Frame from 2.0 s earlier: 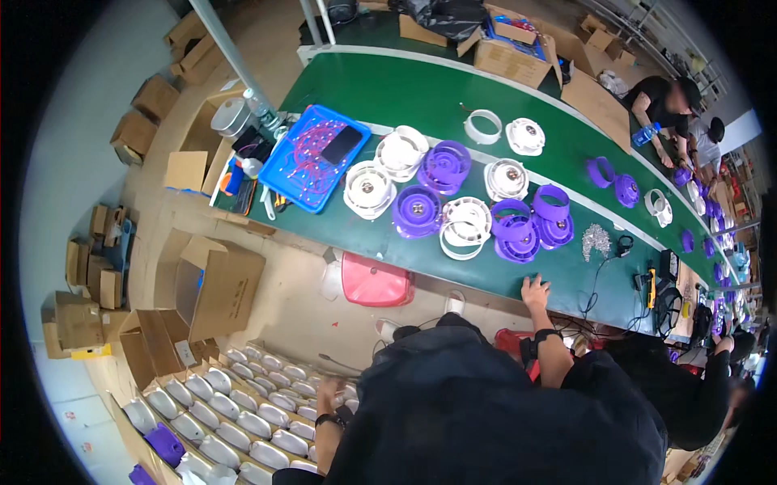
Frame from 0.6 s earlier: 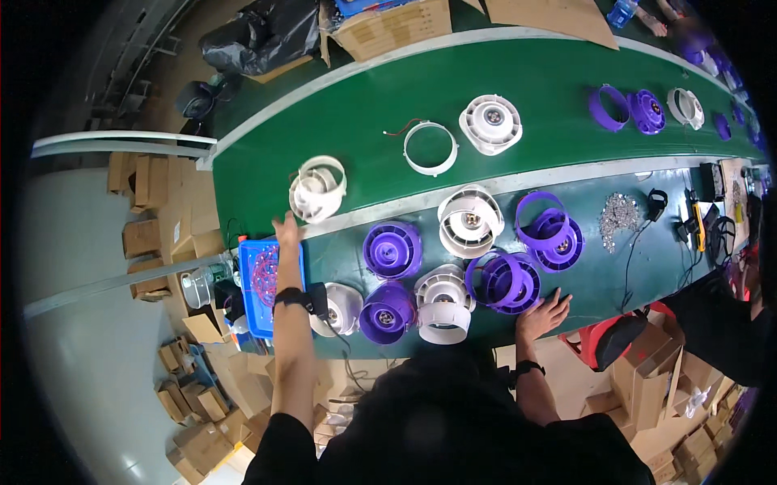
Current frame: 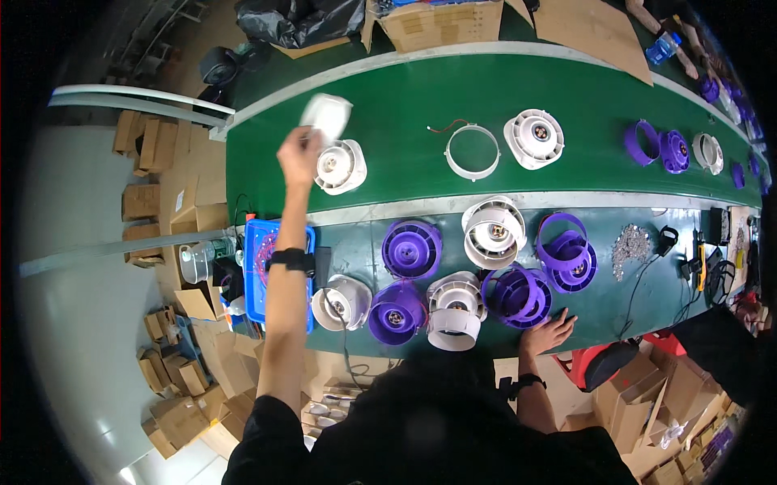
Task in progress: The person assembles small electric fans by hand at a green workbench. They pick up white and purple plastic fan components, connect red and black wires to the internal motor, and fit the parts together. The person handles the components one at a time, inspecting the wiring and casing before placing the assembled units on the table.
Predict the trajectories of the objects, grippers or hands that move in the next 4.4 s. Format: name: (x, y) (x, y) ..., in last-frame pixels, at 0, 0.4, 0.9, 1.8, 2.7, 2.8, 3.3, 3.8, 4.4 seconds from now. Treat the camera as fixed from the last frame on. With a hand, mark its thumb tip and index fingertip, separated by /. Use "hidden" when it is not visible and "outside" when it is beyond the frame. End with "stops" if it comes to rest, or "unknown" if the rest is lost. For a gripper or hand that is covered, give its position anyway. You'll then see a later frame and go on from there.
white plastic fan ring with wire: (325, 118) (258, 155) (288, 180) stops
left hand: (316, 136)/(311, 132) (260, 178)/(253, 171) (295, 301)/(298, 297) (352, 328)/(348, 338) (351, 325)/(351, 334) (352, 324)/(353, 333) (354, 324)/(356, 332) (364, 341)/(366, 342) (352, 353)/(355, 353)
right hand: (551, 315)/(568, 308) (552, 311)/(568, 304) (555, 312)/(572, 305) (524, 314)/(543, 311) (523, 308)/(544, 305) (524, 306)/(545, 304) (514, 332)/(521, 321) (461, 380)/(464, 380) (463, 368)/(462, 371)

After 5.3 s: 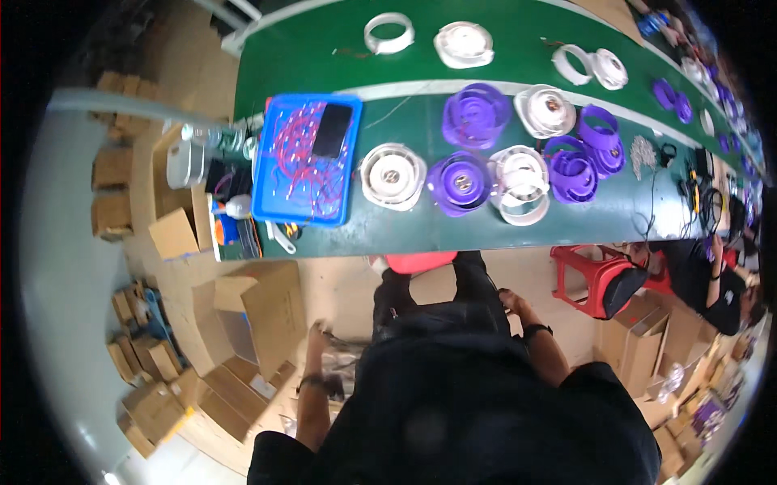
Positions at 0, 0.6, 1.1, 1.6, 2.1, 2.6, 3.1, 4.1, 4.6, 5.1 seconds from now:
white plastic fan ring with wire: (392, 176) (392, 176) (392, 176) (392, 176) (392, 176) (392, 176) (392, 176) (392, 176) (400, 116) (401, 119)
red plastic stool: (420, 262) (411, 261) hidden hidden hidden (428, 238) (428, 238) hidden hidden hidden
left hand: (329, 327)/(325, 320) (373, 262)/(373, 257) (380, 248)/(379, 243) (363, 266)/(362, 262) (357, 269)/(356, 264) (405, 359)/(411, 365) (455, 371)/(463, 375) (393, 229)/(366, 208) (415, 142)/(388, 116) (405, 140)/(383, 112)
right hand: (496, 293)/(493, 293) (480, 252)/(484, 242) (473, 243)/(475, 232) (468, 242)/(469, 230) (459, 240)/(459, 228) (451, 212)/(452, 201) (446, 207)/(447, 193) (481, 264)/(474, 253) (479, 265)/(468, 247) (481, 246)/(473, 231)

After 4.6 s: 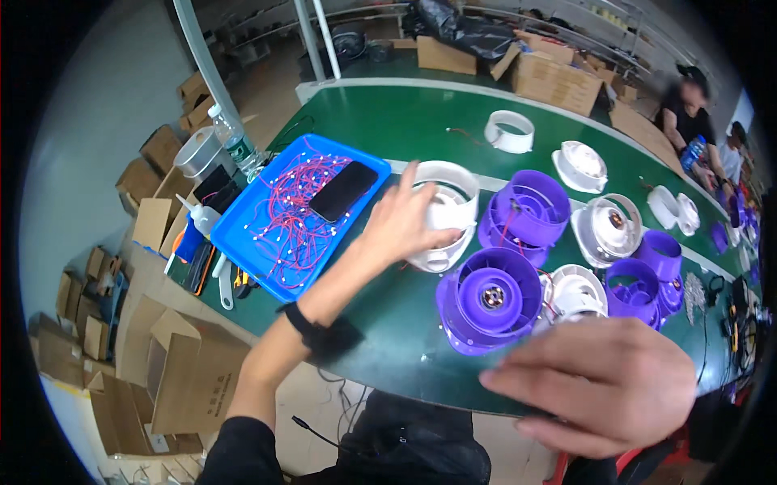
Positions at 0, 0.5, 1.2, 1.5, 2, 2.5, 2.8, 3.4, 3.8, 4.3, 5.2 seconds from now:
white plastic fan ring with wire: (444, 196) (443, 199) (411, 212) (497, 265) (484, 247) (490, 244) (493, 248) (486, 248) (486, 285) (530, 183) (503, 159)
left hand: (452, 238)/(430, 196) (441, 224)/(425, 189) (433, 181)/(405, 177) (453, 281)/(432, 262) (456, 298)/(433, 272) (469, 307)/(450, 281) (474, 308)/(456, 281) (462, 322)/(445, 292) (499, 288)/(476, 262) (530, 179)/(517, 116) (519, 172)/(497, 119)
right hand: (524, 417)/(512, 375) (525, 390)/(522, 353) (489, 218)/(487, 126) (491, 269)/(494, 166) (505, 228)/(520, 230) (492, 238)/(530, 258) (507, 236)/(545, 255) (500, 246)/(534, 256) (560, 205)/(575, 180) (558, 174)/(573, 191) (535, 127)/(567, 182)

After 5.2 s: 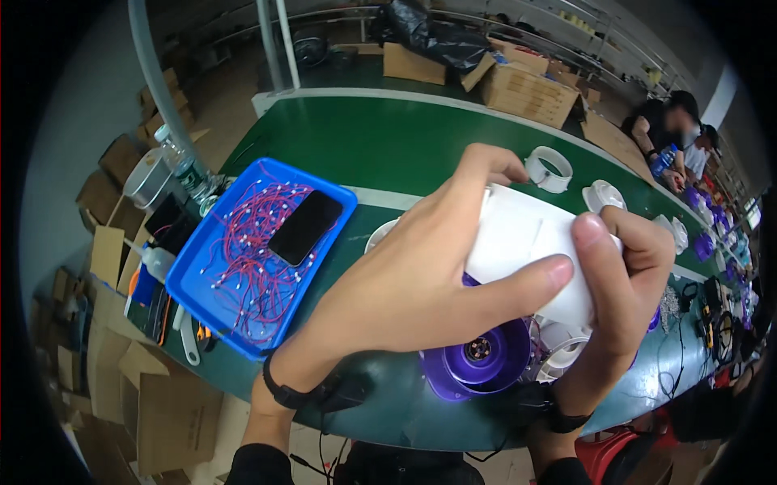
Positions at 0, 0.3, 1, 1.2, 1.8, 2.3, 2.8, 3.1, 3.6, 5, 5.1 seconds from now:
white plastic fan ring with wire: (528, 249) (474, 248) (527, 326) (518, 332) (516, 286) (507, 247) (487, 231) (539, 161) (523, 218) (626, 216) (619, 216)
left hand: (551, 274)/(514, 179) (563, 276)/(506, 134) (584, 341)/(565, 203) (598, 342)/(566, 200) (595, 302)/(525, 170) (586, 241)/(489, 137) (570, 225)/(480, 125) (526, 190)/(466, 103) (539, 257)/(535, 131) (501, 106)/(486, 93) (504, 102)/(501, 92)
right hand: (574, 214)/(592, 272) (608, 194)/(596, 245) (671, 257)/(638, 241) (670, 273)/(640, 239) (699, 239)/(663, 159) (661, 214)/(623, 118) (573, 244)/(604, 121) (727, 234)/(683, 161) (514, 207)/(543, 116) (593, 233)/(628, 195) (590, 231)/(625, 196)

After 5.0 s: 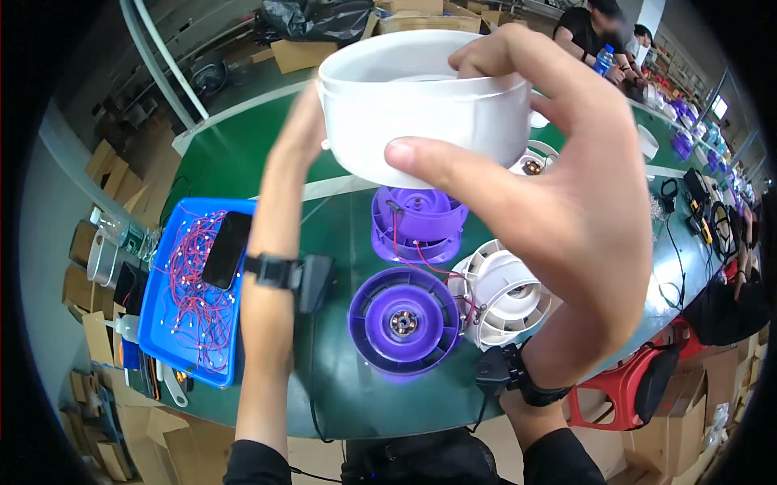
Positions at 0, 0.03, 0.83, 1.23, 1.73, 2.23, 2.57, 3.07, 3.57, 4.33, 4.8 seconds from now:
white plastic fan ring with wire: (425, 109) (416, 115) (272, 139) (263, 143) stops
purple plastic fan ring with wire: (422, 209) (422, 209) (422, 209) (409, 200) (321, 131) (338, 162) (321, 218) (344, 201) (373, 171) (383, 125) (341, 123)
left hand: (327, 65)/(330, 58) (314, 61)/(337, 49) (279, 153)/(265, 138) (396, 221)/(404, 199) (273, 73)/(295, 73) (255, 74)/(293, 43) (306, 225)/(306, 79) (329, 205)/(302, 66) (396, 246)/(325, 111) (360, 187)/(303, 70) (206, 116)/(273, 79)
right hand: (391, 159)/(443, 80) (399, 157)/(448, 85) (399, 155)/(406, 95) (403, 161)/(404, 107) (378, 166)/(390, 87) (296, 217)/(347, 83) (363, 161)/(358, 136) (548, 40)/(416, 28) (423, 62)/(386, 71) (441, 35)/(460, 115) unknown

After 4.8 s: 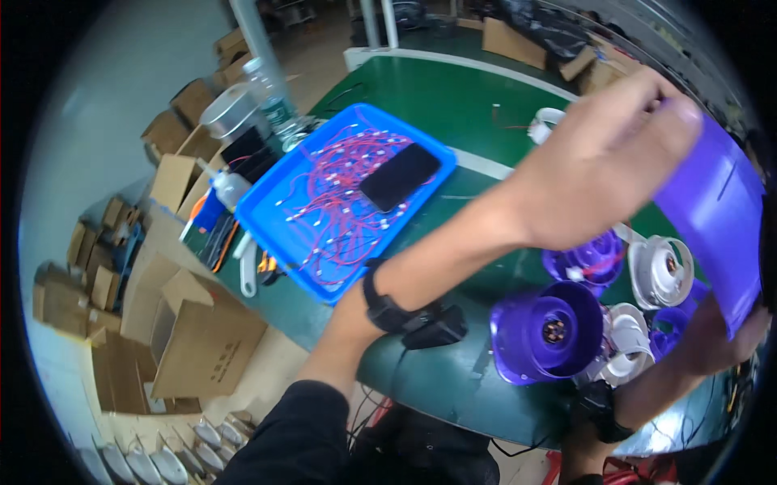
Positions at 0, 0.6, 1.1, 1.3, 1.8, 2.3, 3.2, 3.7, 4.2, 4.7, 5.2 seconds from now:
purple plastic fan ring with wire: (716, 212) (695, 226) (743, 244) (735, 247) (705, 235) (713, 250) hidden (509, 127) (455, 105) (455, 105) hidden
purple fan motor base: (585, 261) (585, 261) (585, 261) (585, 261) (585, 261) (585, 261) (585, 261) (585, 261) (602, 251) (583, 189) hidden
left hand: (694, 145)/(681, 134) (686, 184)/(658, 150) (651, 126)/(641, 126) (667, 164)/(636, 144) (625, 86)/(608, 138) (631, 83)/(634, 110) (659, 248)/(603, 170) (504, 136)/(478, 116) (552, 233)/(562, 224) (536, 191)/(532, 170) (580, 285)/(592, 265)

